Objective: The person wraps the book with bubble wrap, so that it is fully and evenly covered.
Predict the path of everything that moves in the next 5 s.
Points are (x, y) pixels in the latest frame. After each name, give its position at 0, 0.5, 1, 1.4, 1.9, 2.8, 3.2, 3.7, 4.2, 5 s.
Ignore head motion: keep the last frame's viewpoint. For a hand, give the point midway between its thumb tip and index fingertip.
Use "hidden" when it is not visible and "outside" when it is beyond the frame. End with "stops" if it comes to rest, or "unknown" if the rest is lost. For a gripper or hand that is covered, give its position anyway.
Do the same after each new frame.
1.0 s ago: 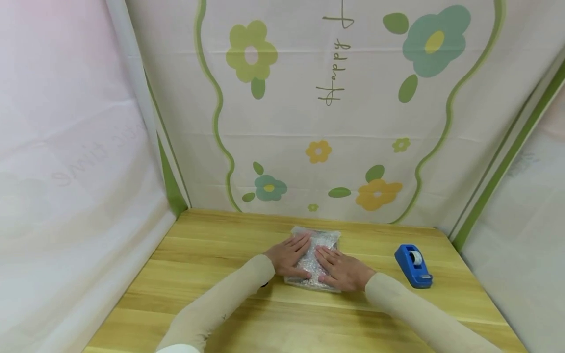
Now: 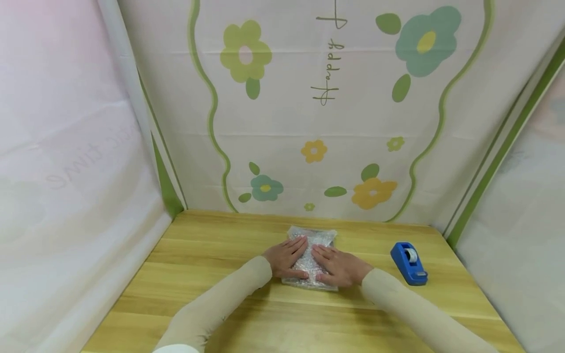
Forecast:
right hand: (315, 266) (316, 261) (331, 256) (355, 253) (401, 261) (428, 273) (425, 276) (424, 276) (426, 275) (427, 264)

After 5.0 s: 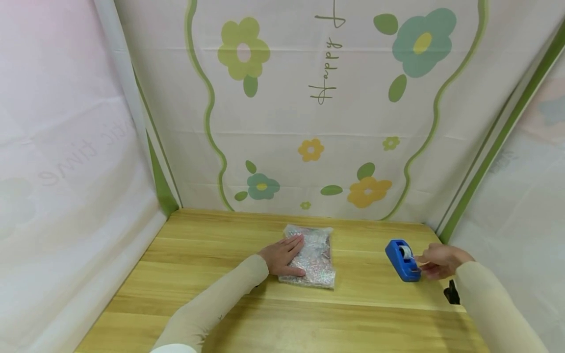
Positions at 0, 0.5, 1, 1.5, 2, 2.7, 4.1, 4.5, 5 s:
strip of clear tape: hidden (415, 265) (416, 267) (418, 272) (420, 273) stops
right hand: (421, 261) (420, 268) (422, 274) (427, 283) (427, 282) stops

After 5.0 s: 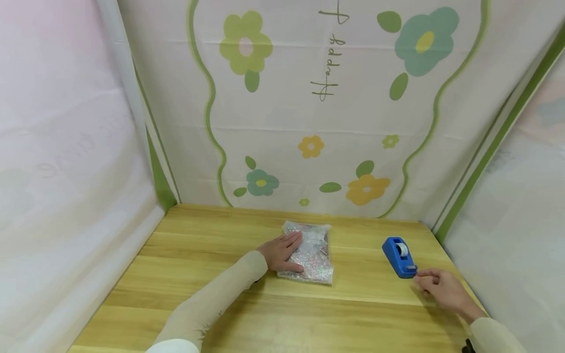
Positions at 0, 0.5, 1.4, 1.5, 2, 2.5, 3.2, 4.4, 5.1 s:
strip of clear tape: (416, 274) (393, 266) (333, 257) (328, 251) (311, 248) (308, 249) (307, 250) (306, 250) (305, 254)
right hand: (419, 278) (393, 278) (334, 263) (327, 259) (311, 249) (308, 250) (307, 253) stops

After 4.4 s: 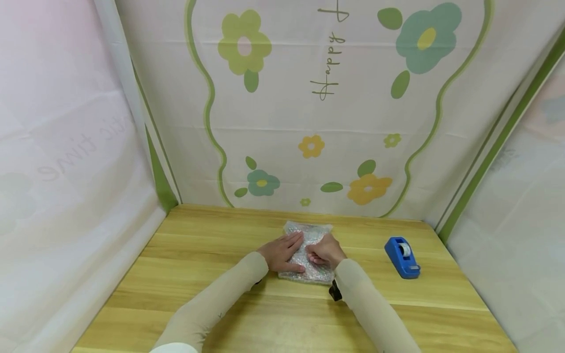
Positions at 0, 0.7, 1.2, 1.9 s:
right hand: (307, 254) (307, 257) (309, 265) (313, 259)

